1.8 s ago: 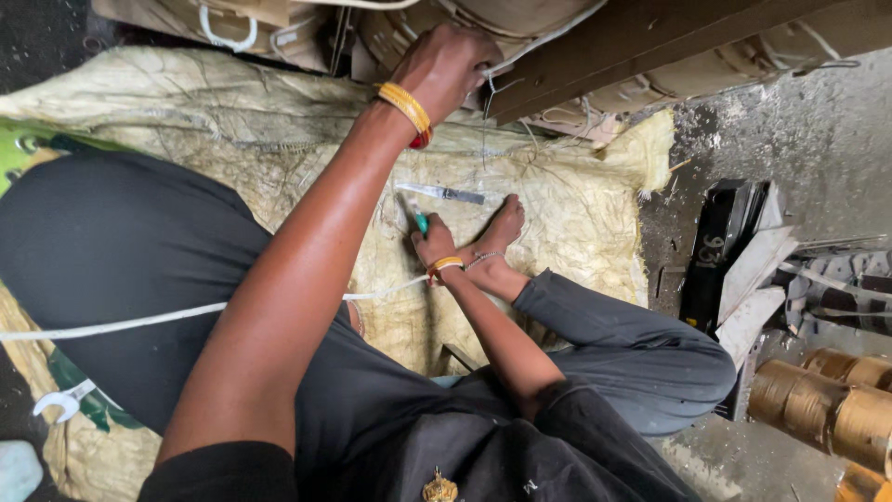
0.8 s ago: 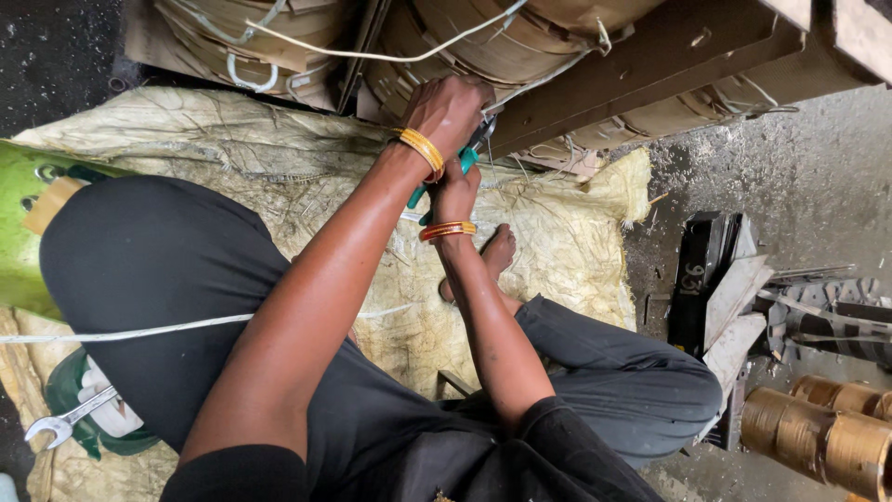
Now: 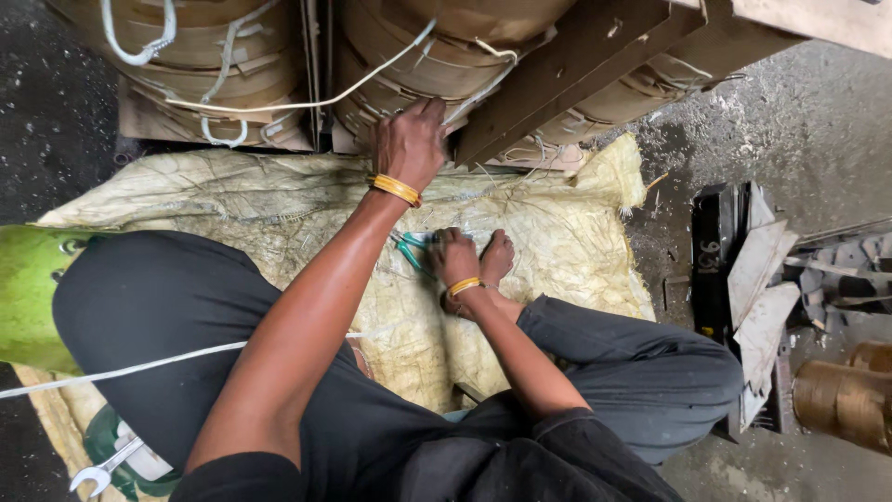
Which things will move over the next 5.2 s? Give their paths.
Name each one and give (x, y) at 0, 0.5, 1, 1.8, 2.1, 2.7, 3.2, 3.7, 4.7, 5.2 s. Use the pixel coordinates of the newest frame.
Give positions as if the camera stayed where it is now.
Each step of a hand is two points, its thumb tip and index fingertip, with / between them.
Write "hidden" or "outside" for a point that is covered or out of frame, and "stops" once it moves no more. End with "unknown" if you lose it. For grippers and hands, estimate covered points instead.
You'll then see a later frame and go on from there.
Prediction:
small knife: (433, 234) (446, 228) (458, 221) (457, 68) (447, 96) (431, 141) (431, 138) (431, 135) (509, 103) (564, 102)
thin coil lead wire: hidden (419, 54) (419, 54) (431, 96) (439, 94) (431, 86) (429, 93) (426, 99) (442, 119) (442, 119)
thin coil lead wire: (496, 52) (496, 52) (496, 52) (496, 52) (496, 52) (496, 52) (496, 52) (496, 52) (507, 100) (511, 118)
left hand: (443, 125)/(440, 115) (409, 87)/(373, 60) (408, 114)/(408, 62) (420, 129)/(436, 110) (426, 128)/(447, 122) (414, 137)/(430, 151) (399, 139)/(417, 159) (386, 150)/(402, 171) (434, 174)/(440, 179) (482, 129)/(501, 133)
right hand: (435, 243)/(446, 226) (461, 238)/(471, 227) (463, 251)/(463, 251) (488, 110)/(489, 91) (497, 126)/(485, 91) (461, 141)/(452, 109) (457, 135)/(448, 98) (430, 173)/(430, 151) (471, 116)/(470, 110) (542, 132)/(536, 124)

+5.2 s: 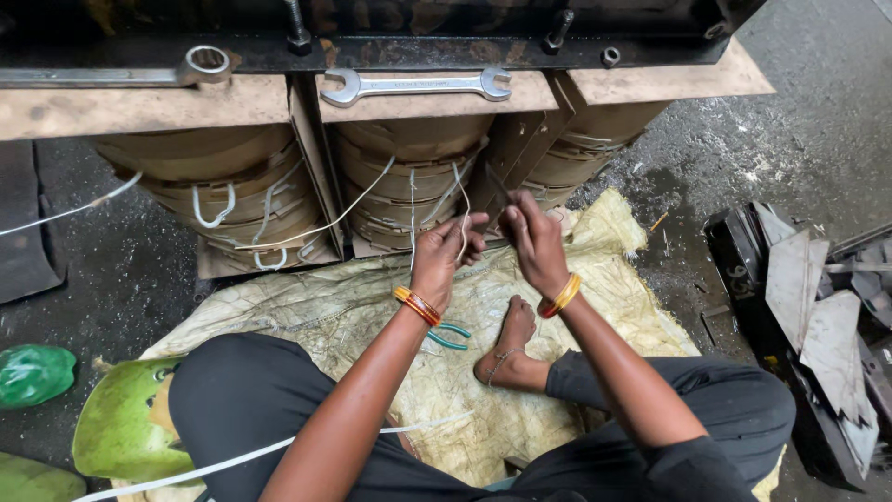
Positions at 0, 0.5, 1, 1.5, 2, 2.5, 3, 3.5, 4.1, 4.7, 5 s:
green-handled cutting pliers: (446, 335) (446, 335) (446, 335) (446, 335) (446, 335) (446, 335) (446, 335) (446, 335) (432, 347) (404, 364) (403, 359)
small knife: (502, 190) (471, 178) (457, 210) (444, 240) (456, 255) (481, 289) (498, 313) (479, 297) stops
long white insulating sleeve: (223, 466) (223, 466) (223, 466) (223, 466) (223, 466) (223, 466) (223, 466) outside (371, 421) (374, 426) (364, 424)
left hand: (464, 219)/(482, 218) (464, 222)/(472, 211) (451, 231)/(460, 231) (444, 246)/(450, 256) (427, 278)/(436, 284) (448, 221)/(464, 236) (431, 340)/(429, 312) (432, 399)/(423, 388) (378, 351)/(402, 341) (370, 346)/(412, 321) (379, 346)/(415, 321)
right hand: (509, 211)/(504, 206) (484, 197)/(495, 196) (477, 220)/(472, 203) (475, 246)/(468, 232) (480, 257)/(476, 249) (473, 351)/(474, 343) (463, 329)/(455, 310) (443, 383)/(438, 384) (430, 357)/(438, 342) (386, 389)/(371, 357) (383, 379)/(372, 357)

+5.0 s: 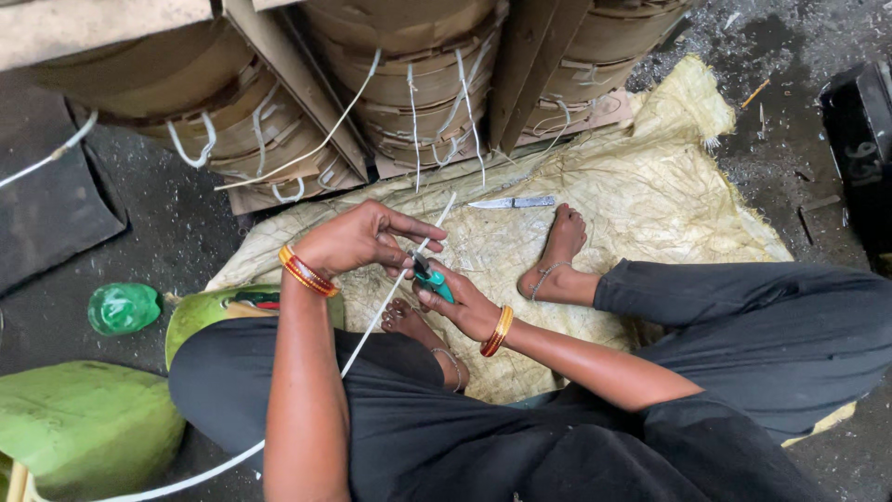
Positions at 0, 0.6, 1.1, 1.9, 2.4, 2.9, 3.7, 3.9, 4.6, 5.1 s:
green-handled cutting pliers: (431, 278) (422, 306) (392, 334) (449, 284) stops
long white insulating sleeve: (347, 368) (216, 453) (149, 471) (205, 461) (234, 401) stops
short white sleeve piece: hidden hidden hidden (469, 225) (411, 193) (452, 202) (451, 242) (451, 242) (448, 240) (451, 233)
left hand: (407, 265)/(442, 236) (401, 255)/(437, 210) (417, 249)/(448, 203) (437, 248)/(466, 216) (396, 164)/(397, 133) (426, 156)/(422, 133) (429, 82)/(440, 92) stops
right hand: (419, 295)/(406, 275) (424, 325)/(410, 299) (401, 352)/(384, 327) (469, 224)/(455, 202) (484, 218)/(474, 214) (440, 186)/(434, 174) (448, 209)/(436, 198) (447, 208)/(435, 197) (443, 210)/(434, 196) (444, 197)/(437, 188)

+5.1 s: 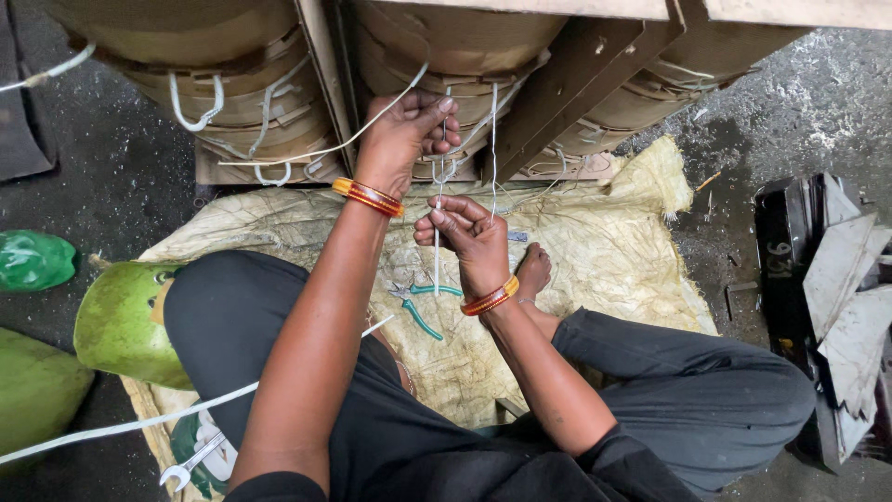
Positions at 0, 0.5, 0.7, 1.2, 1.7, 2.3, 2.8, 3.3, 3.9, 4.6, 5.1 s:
short white sleeve piece: (436, 251) (429, 239) (432, 195) (448, 165) (445, 164) (444, 155) (443, 153) (446, 155) (455, 149) (457, 150) (455, 134)
thin coil lead wire: (443, 153) (439, 143) (439, 121) (444, 103) (442, 101) (445, 95) (445, 90) (446, 96) (450, 99) (452, 102) (457, 157)
left hand: (447, 104)/(452, 108) (441, 106)/(443, 110) (437, 103)/(440, 112) (435, 104)/(446, 110) (438, 101)/(434, 111) (440, 92)/(444, 100) (441, 85)/(442, 98) (451, 96)/(451, 98) (450, 85)/(456, 90) (457, 81)/(446, 79) (449, 110)/(446, 108)
right hand: (437, 215)/(431, 205) (439, 195)/(425, 194) (435, 150)/(422, 147) (444, 123)/(446, 115) (433, 147)/(426, 153) (439, 135)/(420, 139) (437, 134)/(418, 139) (443, 169)/(430, 174) (454, 184)/(441, 190) (459, 192)/(449, 200) (454, 196)/(449, 212)

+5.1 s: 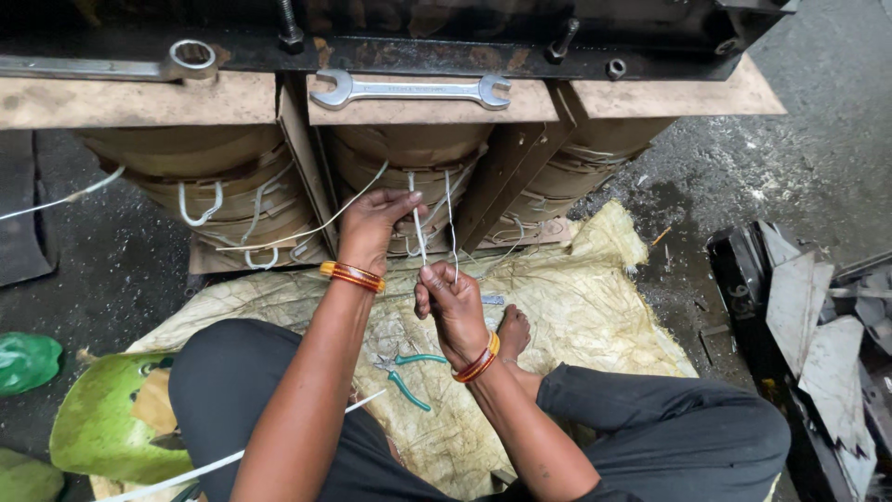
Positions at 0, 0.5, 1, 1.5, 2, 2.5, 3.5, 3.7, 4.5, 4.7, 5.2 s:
short white sleeve piece: (417, 219) (419, 207) stops
short white sleeve piece: hidden hidden hidden hidden hidden (438, 310) (445, 304) (446, 300) (450, 244) (454, 239) (453, 237)
thin coil lead wire: (452, 226) (452, 226) (452, 226) (456, 243) (449, 225) (448, 228) (450, 223) (450, 220) (451, 191) stops
left hand: (416, 198)/(414, 197) (416, 220)/(429, 229) (399, 189)/(412, 191) (449, 188)/(463, 191) (449, 204)/(460, 206) (446, 197)/(455, 204) (452, 193)/(460, 200) stops
right hand: (425, 271)/(422, 285) (426, 275)/(422, 284) (417, 284)/(412, 288) (451, 321)/(451, 317) (441, 294)/(438, 286) (447, 306)/(446, 278) (447, 309)/(450, 279) (447, 308)/(450, 277) (453, 225)/(448, 220) (456, 216)/(449, 212) (452, 217)/(448, 213)

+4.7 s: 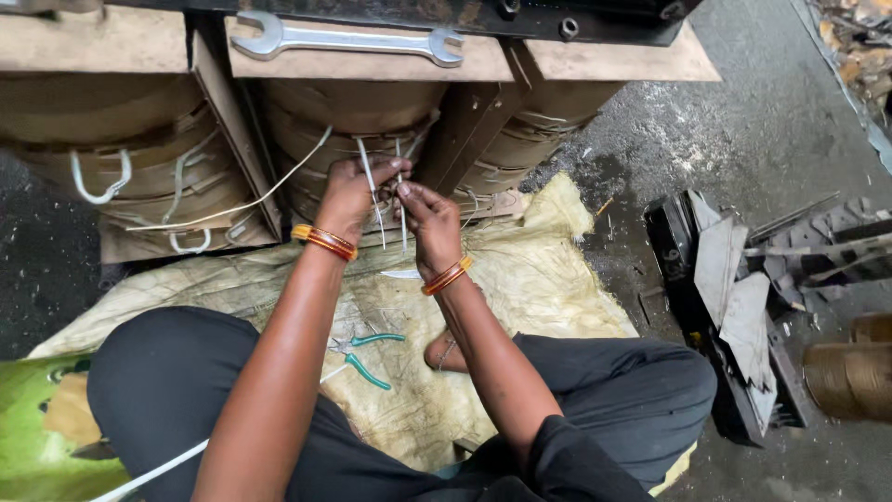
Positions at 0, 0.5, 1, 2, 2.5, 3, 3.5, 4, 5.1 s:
short white sleeve piece: (403, 213) (402, 211) (408, 206) (408, 187) (407, 190) (405, 168) (408, 183) (397, 158) (383, 158)
thin coil lead wire: (375, 199) (375, 199) (375, 199) (375, 199) (375, 199) (375, 199) (375, 199) (375, 199) (396, 203)
thin coil lead wire: (399, 156) (397, 158) (399, 157) (401, 156) (400, 153) (412, 191) (414, 207) (402, 200) (380, 180)
left hand: (396, 166)/(402, 164) (397, 164)/(405, 167) (399, 160)/(404, 172) (400, 152)/(406, 168) (400, 163)/(411, 165) (397, 165)/(419, 171) (399, 148)/(404, 156) (393, 144)/(404, 156) (367, 201)/(371, 183)
right hand: (404, 189)/(395, 185) (400, 190)/(395, 186) (400, 192)/(393, 191) (403, 194)/(397, 200) (409, 184)/(393, 195) (414, 193)/(394, 206) (417, 207)/(402, 222) (406, 211)/(394, 225) (384, 187)/(377, 177)

